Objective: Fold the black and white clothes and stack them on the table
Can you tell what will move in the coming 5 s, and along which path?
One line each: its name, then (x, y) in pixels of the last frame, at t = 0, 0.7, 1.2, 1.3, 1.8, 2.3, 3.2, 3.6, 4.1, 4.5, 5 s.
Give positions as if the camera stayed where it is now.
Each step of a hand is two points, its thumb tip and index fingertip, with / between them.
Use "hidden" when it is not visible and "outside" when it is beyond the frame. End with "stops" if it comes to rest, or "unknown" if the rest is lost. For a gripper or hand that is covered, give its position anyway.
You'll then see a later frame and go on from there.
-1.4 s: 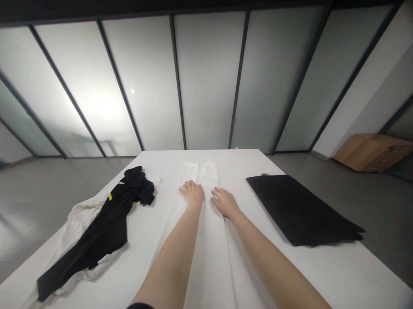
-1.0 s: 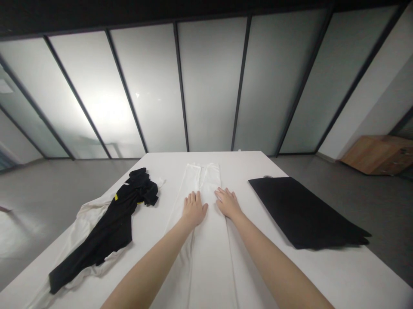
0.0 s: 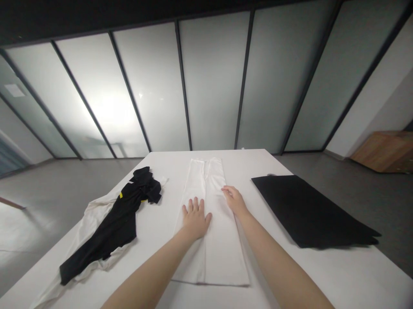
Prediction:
white shirt: (208, 204) (210, 184) (209, 184) (209, 185) stops
left hand: (209, 214)/(202, 200) (210, 188)/(205, 186) (209, 231)/(209, 220) (203, 228)/(205, 224) (199, 233)/(200, 231) (198, 221)/(200, 223) (193, 231)/(194, 224) (189, 230)/(200, 224) (184, 226)/(196, 221) (184, 228)/(193, 219) (189, 223)/(195, 221)
right hand: (224, 190)/(220, 190) (226, 191)/(222, 190) (223, 196)/(217, 194) (221, 197)/(217, 197) (226, 228)/(219, 218) (223, 231)/(222, 226) (236, 218)/(232, 216) (237, 215)/(233, 213) (242, 222)/(234, 216) (244, 217)/(239, 215) (240, 219)/(236, 211)

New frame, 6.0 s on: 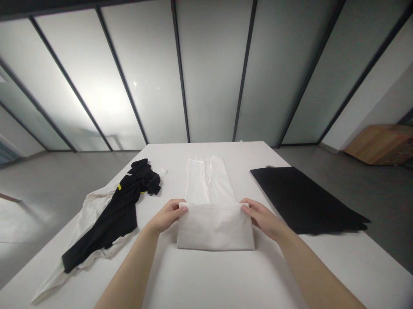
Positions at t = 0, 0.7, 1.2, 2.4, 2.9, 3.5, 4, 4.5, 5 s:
white shirt: (212, 203) (213, 221) (213, 220) (212, 214) (212, 225) (212, 231) (213, 237) (214, 245) (215, 255)
left hand: (188, 208)/(186, 213) (186, 206)/(188, 213) (193, 213)/(193, 209) (213, 233)/(211, 211) (213, 226)/(212, 224) (208, 219)/(204, 218) (205, 217)/(202, 216) (200, 217)/(200, 211) (195, 212)/(198, 206)
right hand: (240, 205)/(240, 209) (241, 206)/(239, 208) (234, 215)/(230, 213) (219, 237)/(216, 216) (218, 231)/(218, 233) (220, 226)/(220, 232) (221, 223)/(221, 224) (224, 223)/(222, 222) (226, 219)/(223, 212)

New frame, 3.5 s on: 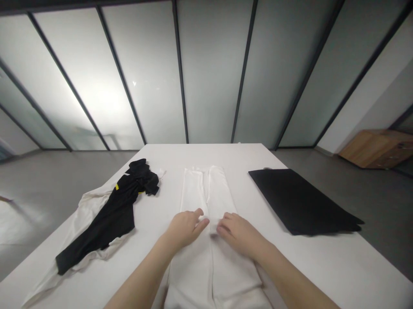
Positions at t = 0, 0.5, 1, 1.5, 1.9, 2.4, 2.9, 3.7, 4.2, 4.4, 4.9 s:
white shirt: (210, 232) (211, 238) (212, 246) (213, 256) (214, 262) (215, 260) (215, 261) (214, 247) (214, 248) (216, 256) (213, 241)
left hand: (207, 219)/(203, 219) (203, 218)/(201, 217) (199, 218)/(199, 212) (193, 213)/(196, 207) (188, 208)/(191, 205) (186, 208)/(185, 203) (182, 198)/(183, 206) (182, 194)/(181, 205) (183, 209)/(188, 209) (187, 210)/(188, 236) (185, 197)/(189, 198)
right hand: (218, 227)/(219, 233) (219, 224)/(220, 225) (222, 224)/(220, 223) (225, 220)/(221, 213) (228, 214)/(226, 218) (234, 212)/(235, 208) (236, 207)/(243, 215) (242, 198)/(239, 209) (242, 202)/(238, 209) (244, 211)/(235, 211) (238, 204)/(232, 193)

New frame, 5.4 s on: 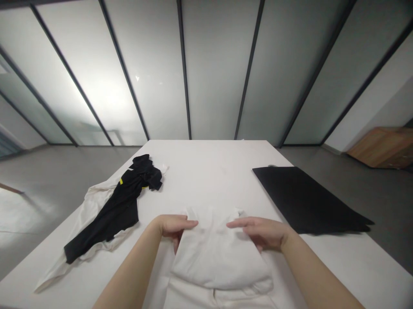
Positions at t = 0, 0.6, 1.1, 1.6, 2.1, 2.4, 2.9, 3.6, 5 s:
white shirt: (218, 257) (214, 232) (216, 246) (217, 241) (216, 249) (215, 237) (214, 235) (214, 226) (213, 199)
left hand: (197, 225)/(196, 238) (191, 195)/(193, 193) (194, 216)/(199, 220) (191, 198)/(195, 199) (197, 228)/(200, 225) (193, 200)/(194, 205) (199, 205)/(199, 207) (198, 213)/(200, 213) (192, 202)/(187, 195)
right hand: (241, 231)/(229, 227) (231, 203)/(231, 193) (234, 217)/(233, 223) (240, 200)/(230, 202) (232, 222)/(228, 224) (237, 201)/(231, 198) (233, 204)/(228, 203) (231, 212)/(227, 214) (234, 220)/(229, 209)

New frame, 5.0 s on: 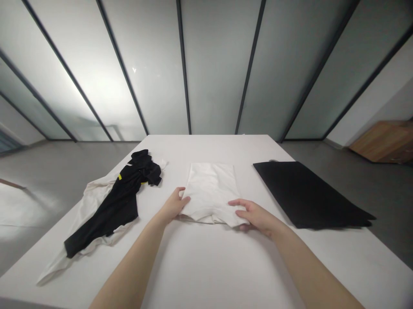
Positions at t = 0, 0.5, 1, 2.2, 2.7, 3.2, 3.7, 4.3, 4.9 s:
white shirt: (212, 194) (213, 195) (214, 193) (214, 192) (214, 214) (215, 216) (218, 243) stops
left hand: (191, 197)/(186, 190) (192, 199)/(189, 186) (191, 196)/(190, 182) (205, 212)/(208, 207) (211, 217)/(208, 218) (211, 220)/(208, 212) (187, 199)/(185, 191) (190, 200)/(189, 191) (192, 193)/(190, 189)
right hand: (234, 215)/(229, 204) (235, 205)/(232, 200) (240, 205)/(235, 186) (225, 209)/(219, 203) (222, 213)/(219, 214) (222, 212)/(221, 206) (237, 205)/(241, 204) (236, 199)/(232, 191) (237, 197)/(234, 184)

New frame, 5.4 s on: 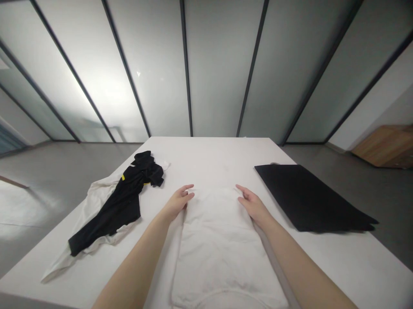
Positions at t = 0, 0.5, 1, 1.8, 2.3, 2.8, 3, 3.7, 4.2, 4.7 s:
white shirt: (219, 242) (219, 238) (219, 237) (219, 210) (217, 221) (213, 228) stops
left hand: (196, 193)/(195, 187) (191, 191)/(186, 180) (217, 220)/(213, 200) (214, 176)/(213, 172) (179, 181)/(185, 176) (183, 185)/(191, 178) (190, 180)/(195, 176) (208, 189)/(206, 181) (188, 191)/(187, 185) (190, 191)/(187, 182)
right hand: (238, 199)/(234, 186) (236, 198)/(241, 181) (220, 217)/(220, 199) (221, 185)/(222, 175) (222, 191)/(220, 185) (219, 177)/(212, 171) (224, 180)/(216, 173) (214, 187)/(214, 180) (232, 188)/(235, 183) (233, 186)/(234, 185)

